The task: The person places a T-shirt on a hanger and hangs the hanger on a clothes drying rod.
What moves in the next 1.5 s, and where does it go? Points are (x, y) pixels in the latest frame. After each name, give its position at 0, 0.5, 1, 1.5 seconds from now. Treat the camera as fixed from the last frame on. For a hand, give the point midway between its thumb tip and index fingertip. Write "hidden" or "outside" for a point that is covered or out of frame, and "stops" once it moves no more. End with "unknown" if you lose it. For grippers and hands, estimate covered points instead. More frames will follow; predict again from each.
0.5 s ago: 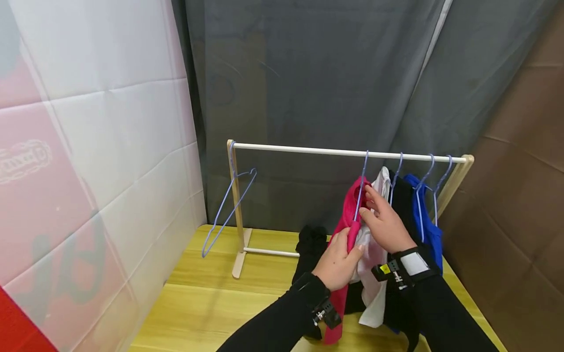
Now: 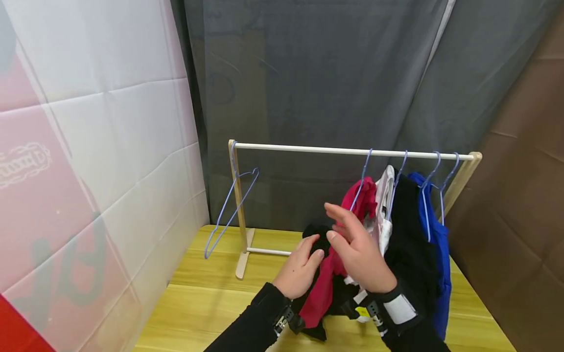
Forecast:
left hand: (327, 243) (271, 238) (230, 205) (234, 209)
right hand: (334, 220) (298, 247) (328, 255) (345, 260)

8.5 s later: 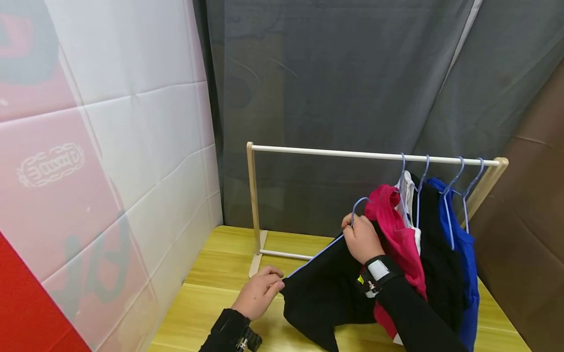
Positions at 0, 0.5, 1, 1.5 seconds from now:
blue wire hanger: (342, 237) (334, 238) (334, 238) (330, 234)
left hand: (290, 287) (302, 268) (311, 272) (313, 269)
right hand: (352, 225) (340, 230) (339, 227) (332, 227)

